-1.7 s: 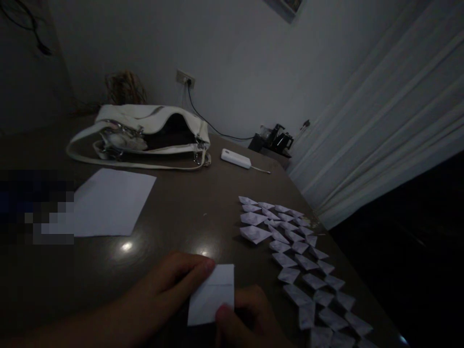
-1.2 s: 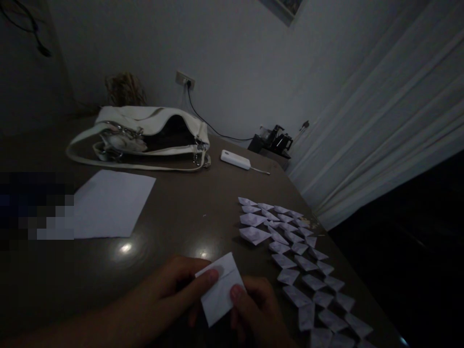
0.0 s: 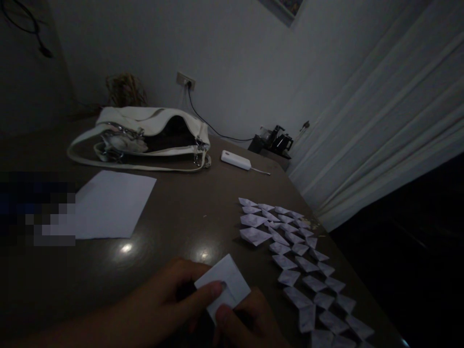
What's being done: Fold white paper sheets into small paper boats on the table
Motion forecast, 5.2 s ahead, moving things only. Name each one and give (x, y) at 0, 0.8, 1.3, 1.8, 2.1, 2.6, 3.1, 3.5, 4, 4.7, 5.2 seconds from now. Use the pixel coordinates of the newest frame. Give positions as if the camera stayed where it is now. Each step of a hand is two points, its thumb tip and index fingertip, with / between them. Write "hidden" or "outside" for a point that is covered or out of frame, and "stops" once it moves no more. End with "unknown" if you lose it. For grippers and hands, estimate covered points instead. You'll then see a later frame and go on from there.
left hand: (223, 285)/(218, 299) (223, 290)/(216, 309) (224, 287)/(215, 309) (222, 285)/(216, 305) (222, 284)/(214, 310) (223, 281)/(213, 307) (222, 280)/(213, 302) (222, 282)/(214, 304) (222, 280)/(214, 306) (224, 284)/(215, 308) (222, 282)/(215, 300)
right hand: (219, 311)/(214, 342) (236, 284)/(217, 347) (232, 285)/outside (236, 287)/outside (234, 287)/outside (234, 287)/outside (234, 287)/(207, 345) (233, 285)/(213, 342) (231, 285)/(210, 340) (231, 286)/(206, 339) (231, 286)/(210, 333)

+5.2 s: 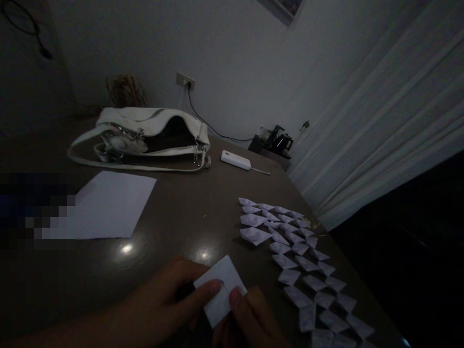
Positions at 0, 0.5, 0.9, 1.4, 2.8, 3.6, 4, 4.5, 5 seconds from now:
right hand: (231, 285)/(210, 333) (232, 287)/(214, 337) (231, 286)/(206, 340) (232, 287)/(210, 342) (230, 287)/(209, 334) (231, 292)/(214, 322) (224, 301)/(206, 347) (218, 305)/(214, 342) (212, 311)/(203, 337)

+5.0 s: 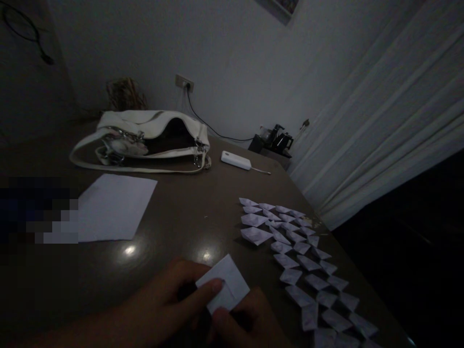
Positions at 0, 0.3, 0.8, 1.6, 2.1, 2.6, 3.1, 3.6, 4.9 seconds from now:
small folded white paper: (223, 287) (224, 286) (224, 291) (224, 295) (223, 269) (221, 279) (225, 270) (228, 267) (226, 271)
left hand: (223, 280)/(219, 299) (223, 280)/(216, 302) (224, 286)/(216, 314) (223, 288)/(218, 308) (218, 273)/(231, 267) unknown
right hand: (214, 311)/(206, 338) (220, 312)/outside (235, 289)/(216, 338) (237, 287)/(219, 325) (235, 278)/(220, 297) (235, 281)/(224, 266) (237, 272)/(229, 263) (243, 272)/(236, 260) (238, 281)/(230, 272)

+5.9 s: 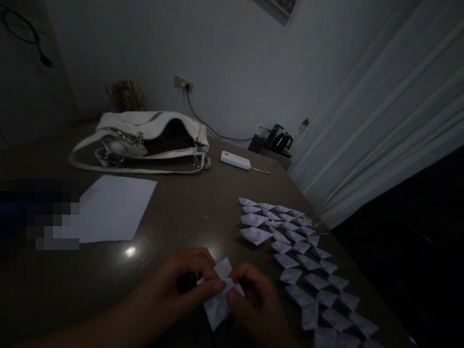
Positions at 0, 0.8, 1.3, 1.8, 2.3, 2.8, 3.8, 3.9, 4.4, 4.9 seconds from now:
small folded white paper: (220, 293) (223, 294) (223, 295) (227, 290) (231, 289) (234, 294) (235, 298) (235, 297) (234, 299) (230, 307)
left hand: (223, 280)/(216, 297) (221, 278)/(226, 264) (220, 284)/(226, 267) (223, 278)/(227, 269) (221, 278)/(215, 293) (225, 294)/(232, 280) (226, 296)/(237, 290) (225, 293)/(232, 294) (220, 288)/(220, 307) (224, 294)/(213, 318)
right hand: (227, 292)/(229, 289) (230, 284)/(231, 290) (229, 284)/(230, 290) (233, 280)/(234, 285) (231, 284)/(233, 294) (232, 280)/(236, 294) (236, 273)/(239, 279) (237, 270)/(240, 278) (235, 273)/(239, 281) (228, 281)/(234, 280)

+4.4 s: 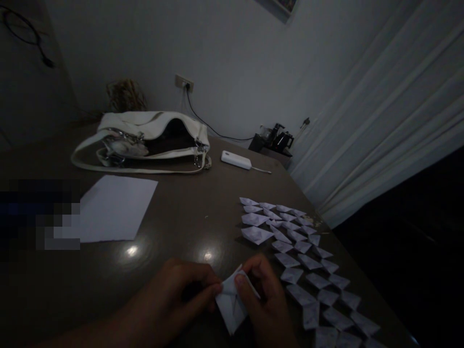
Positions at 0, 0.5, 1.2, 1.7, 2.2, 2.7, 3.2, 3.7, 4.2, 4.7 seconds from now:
small folded white paper: (235, 299) (231, 307) (227, 286) (228, 287) (217, 295) (217, 297) (216, 289) (213, 296) (209, 291) (209, 291)
left hand: (221, 288)/(221, 306) (225, 293)/(214, 317) (221, 276)/(205, 302) (224, 278)/(210, 298) (223, 281)/(222, 274) (226, 283)/(222, 281) (220, 286)/(221, 281) (222, 278)/(211, 291) (219, 271)/(212, 284) (219, 276)/(212, 287)
right hand: (236, 273)/(240, 280) (229, 280)/(235, 279) (240, 264)/(237, 283) (241, 267)/(241, 288) (229, 281)/(225, 277) (230, 279)/(227, 277) (230, 278)/(230, 272) (230, 278)/(233, 288) (229, 280)/(231, 283) (226, 284)/(228, 282)

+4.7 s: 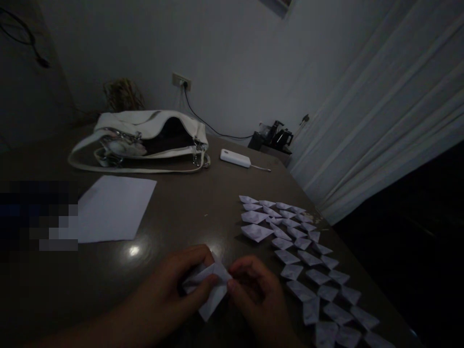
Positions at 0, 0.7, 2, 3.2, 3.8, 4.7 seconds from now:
small folded white paper: (209, 288) (206, 296) (207, 294) (205, 295) stops
left hand: (219, 273)/(212, 285) (224, 282)/(221, 291) (223, 279)/(221, 282) (223, 291)/(224, 300) (222, 284)/(218, 288) (216, 279)/(209, 272)
right hand: (226, 282)/(228, 279) (227, 285)/(226, 290) (230, 277)/(228, 295) (224, 293)/(229, 304) (222, 294)/(222, 305) (224, 290)/(222, 308)

